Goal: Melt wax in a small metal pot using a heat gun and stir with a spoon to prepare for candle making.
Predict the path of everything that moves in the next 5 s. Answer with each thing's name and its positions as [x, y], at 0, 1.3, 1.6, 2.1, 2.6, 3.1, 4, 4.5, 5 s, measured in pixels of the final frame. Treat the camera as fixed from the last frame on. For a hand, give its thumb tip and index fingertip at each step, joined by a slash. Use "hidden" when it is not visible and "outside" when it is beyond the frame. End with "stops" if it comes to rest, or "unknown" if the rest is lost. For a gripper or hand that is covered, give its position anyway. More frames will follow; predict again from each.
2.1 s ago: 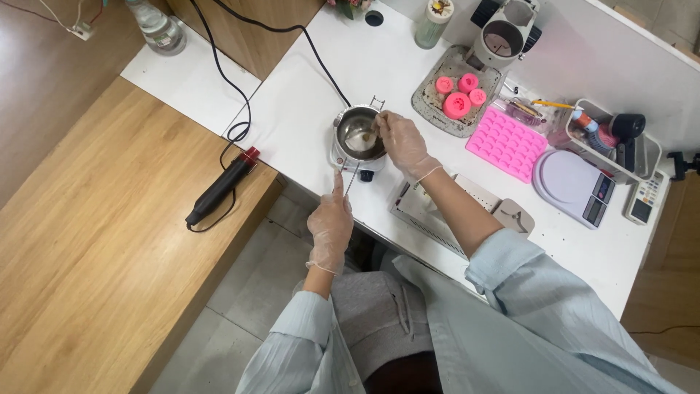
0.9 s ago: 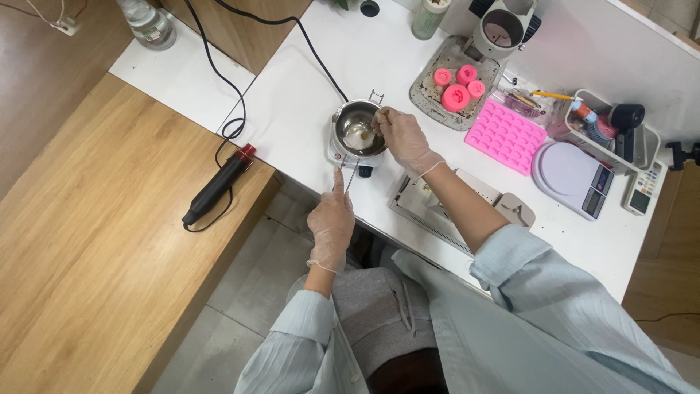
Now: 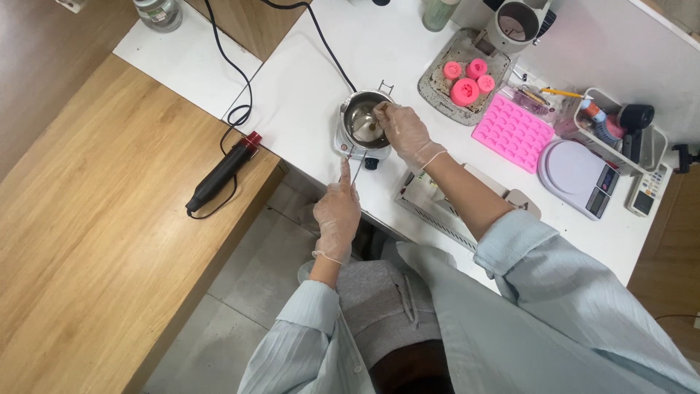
right hand: [376, 111]/[377, 116] [386, 115]/[400, 110] [385, 119]/[402, 119] [383, 116]/[399, 117] [384, 117]/[400, 117] [383, 120]/[400, 115] [388, 112]/[395, 112] [382, 115]/[396, 113] [380, 108]/[397, 107]

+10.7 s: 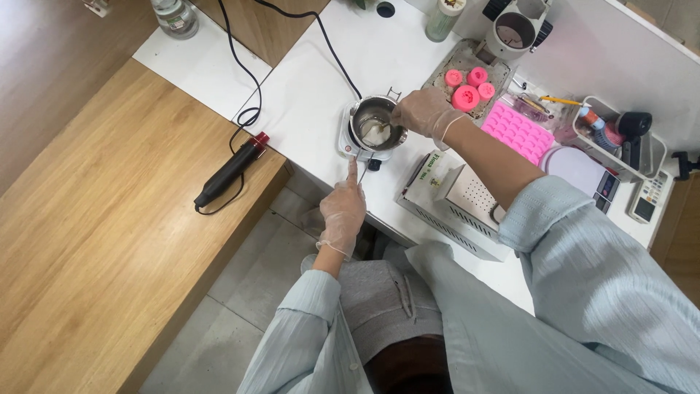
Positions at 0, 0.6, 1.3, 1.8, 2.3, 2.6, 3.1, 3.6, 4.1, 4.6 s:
left hand: [361, 189]/[348, 158] [360, 190]/[347, 158] [363, 193]/[352, 160] [363, 191]/[353, 160] [351, 185]/[340, 154] [349, 179]/[337, 148] [358, 178]/[338, 148] [362, 184]/[349, 151] [361, 189]/[345, 156] [360, 190]/[346, 158]

